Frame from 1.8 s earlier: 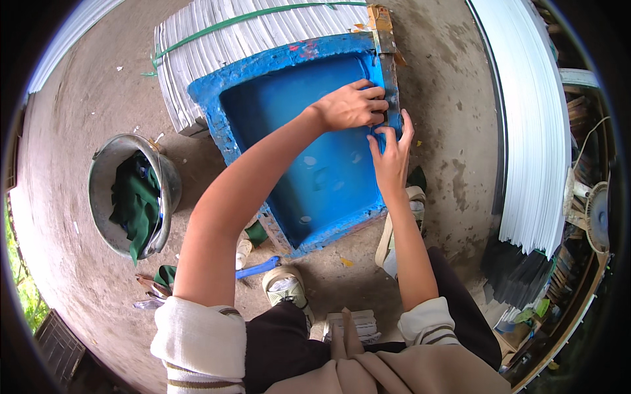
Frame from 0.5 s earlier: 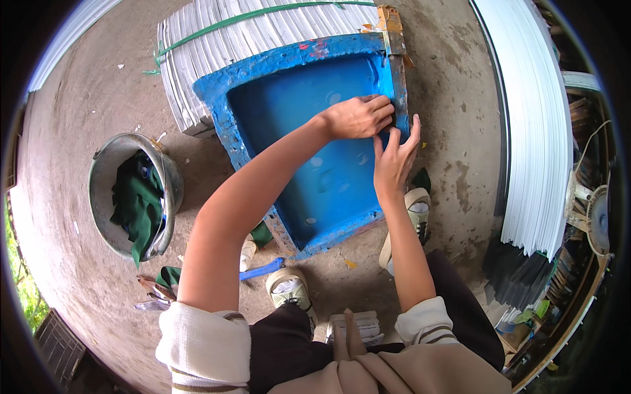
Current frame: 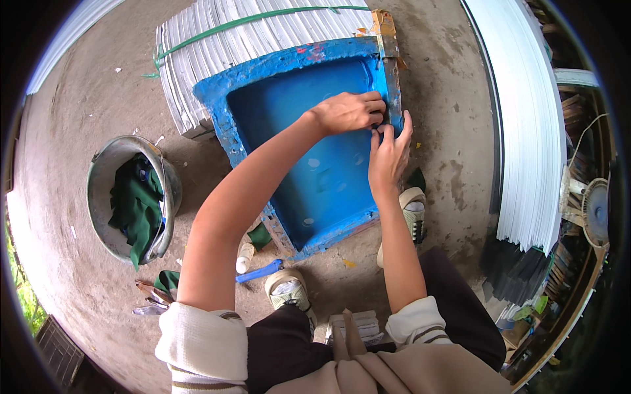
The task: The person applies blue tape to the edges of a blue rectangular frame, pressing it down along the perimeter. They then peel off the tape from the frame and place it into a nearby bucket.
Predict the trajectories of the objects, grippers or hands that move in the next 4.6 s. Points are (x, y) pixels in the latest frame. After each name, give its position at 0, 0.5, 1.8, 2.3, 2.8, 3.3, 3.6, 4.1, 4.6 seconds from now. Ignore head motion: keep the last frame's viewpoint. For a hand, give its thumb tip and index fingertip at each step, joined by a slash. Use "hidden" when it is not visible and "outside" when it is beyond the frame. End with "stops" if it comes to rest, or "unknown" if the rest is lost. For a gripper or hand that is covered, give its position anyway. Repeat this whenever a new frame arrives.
right hand: (377, 133)/(385, 130) (376, 134)/(387, 132) (376, 134)/(386, 129) (376, 130)/(386, 128) (379, 130)/(391, 121) (380, 128)/(389, 115) (382, 128)/(391, 116) (379, 125)/(395, 112) (382, 132)/(400, 117)

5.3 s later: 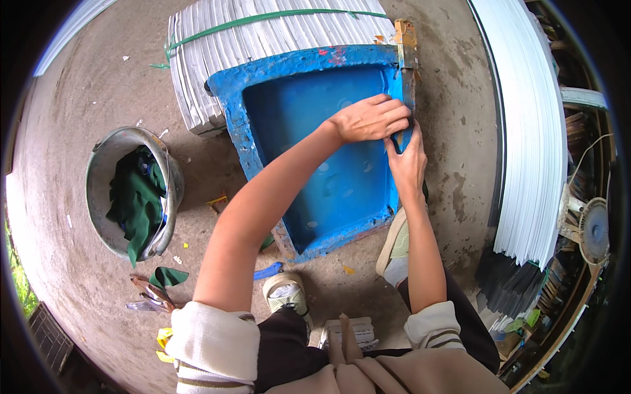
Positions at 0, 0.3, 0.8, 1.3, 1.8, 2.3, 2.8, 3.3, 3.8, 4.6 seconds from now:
strip of blue tape: (397, 138) (396, 136) (396, 138) (396, 135) (396, 137) (392, 139) (381, 136) (382, 140) (382, 133) (384, 140)
left hand: (387, 132)/(402, 120) (387, 131)/(418, 117) (394, 125)/(411, 115) (391, 128)/(415, 118) (387, 130)/(409, 118) (382, 132)/(409, 123) (372, 137)/(366, 116) (380, 143)/(371, 135) (380, 138)/(372, 137) (382, 143)/(375, 143)
right hand: (386, 139)/(416, 122) (387, 140)/(416, 121) (389, 142)/(413, 122) (382, 136)/(405, 127) (388, 139)/(405, 131) (384, 140)/(400, 131) (418, 153)/(420, 142) (400, 145)/(404, 124) (378, 125)/(395, 107) (384, 134)/(382, 133)

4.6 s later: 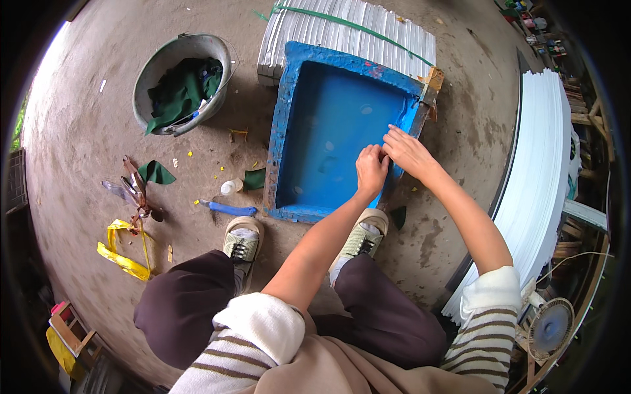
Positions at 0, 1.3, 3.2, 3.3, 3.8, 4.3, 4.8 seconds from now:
left hand: (387, 158)/(382, 155) (390, 163)/(381, 161) (397, 175)/(384, 162) (397, 176)/(384, 163) (397, 177)/(383, 162) (399, 175)/(388, 160) (399, 172)/(386, 160)
right hand: (392, 151)/(391, 149) (393, 157)/(393, 158) (398, 166)/(392, 156) (397, 167)/(392, 157) (401, 167)/(395, 155) (398, 160)/(397, 157) (396, 163)/(389, 154)

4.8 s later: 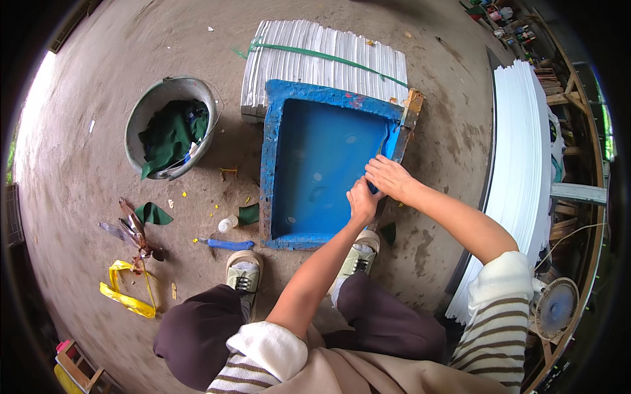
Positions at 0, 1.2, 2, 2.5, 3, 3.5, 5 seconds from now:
blue wooden screen-printing frame: (329, 167) (329, 167) (315, 164) (319, 162) (307, 161) stops
strip of blue tape: (376, 184) (375, 185) (365, 174) (371, 170) (360, 167) (365, 168) (363, 158)
left hand: (384, 192)/(370, 181) (379, 192)/(367, 181) (371, 183)/(357, 163) (381, 169)/(364, 161) (371, 175)/(357, 166) (372, 174)/(361, 166) (365, 145)/(357, 148)
right hand: (380, 184)/(372, 176) (379, 183)/(375, 176) (378, 153)/(381, 151) (383, 151)/(381, 155) (371, 146)/(370, 152) (380, 149)/(383, 149) (380, 139)/(377, 145)

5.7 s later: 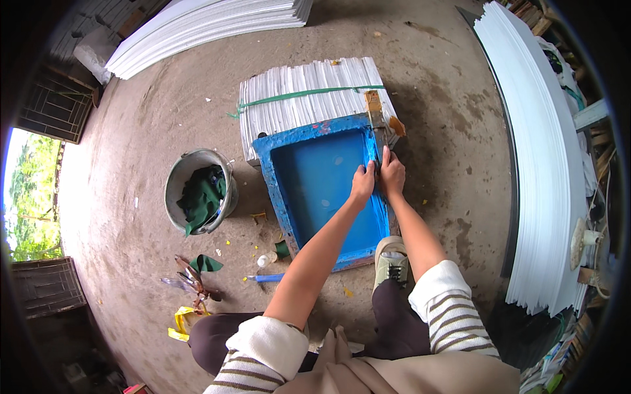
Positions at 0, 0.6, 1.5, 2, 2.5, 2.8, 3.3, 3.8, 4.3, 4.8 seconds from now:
blue wooden screen-printing frame: (325, 190) (325, 192) (327, 195) (327, 195) (327, 196) (326, 189) (343, 199) (349, 196) (342, 191) (345, 189)
strip of blue tape: (373, 172) (373, 173) (369, 173) (371, 172) (373, 164) (382, 152) (408, 164) (403, 164) (383, 189) (381, 198)
left hand: (369, 159)/(368, 169) (370, 166)/(365, 167) (356, 167)/(370, 170) (335, 161)/(356, 164) (322, 137)/(311, 119) (325, 127)/(313, 109) (375, 140)/(352, 105) (410, 125)/(368, 121) (390, 114)/(350, 112) (398, 115)/(361, 108)
right hand: (386, 148)/(384, 156) (390, 153)/(392, 151) (366, 165)/(376, 165) (362, 167)/(374, 162) (364, 154)/(376, 157) (375, 145)/(379, 149) (404, 153)/(407, 155) (404, 155)/(404, 157) (378, 193)/(381, 194) (374, 217)/(384, 203)

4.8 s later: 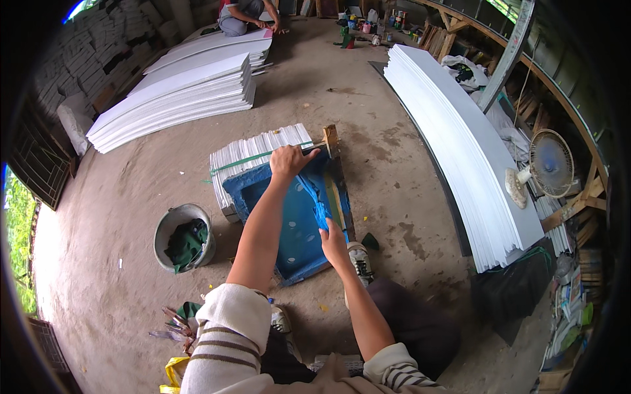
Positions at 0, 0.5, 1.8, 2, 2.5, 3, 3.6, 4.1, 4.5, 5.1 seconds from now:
blue wooden screen-printing frame: (294, 212) (295, 213) (294, 211) (292, 213) (293, 219) (295, 226) (290, 222) (292, 215) (292, 220) (294, 222)
strip of blue tape: (322, 215) (331, 216) (291, 190) (288, 197) (290, 215) (301, 206) (282, 193) (275, 184) (275, 188) (275, 196)
left hand: (318, 152)/(295, 156) (319, 153)/(295, 157) (274, 156)/(260, 168) (275, 156)/(260, 169) (279, 161)/(263, 174) (276, 167)/(263, 178) (253, 166)/(244, 174) (241, 160)/(241, 173) (242, 163)/(242, 177) (245, 166)/(245, 178)
right hand: (321, 229)/(326, 219) (329, 227)/(334, 212) (287, 190)/(290, 193) (285, 199)/(290, 202) (289, 219)/(296, 223) (302, 209)/(311, 194) (264, 181)/(272, 195) (266, 178)/(270, 185) (268, 186)/(273, 191) (269, 197)/(276, 202)

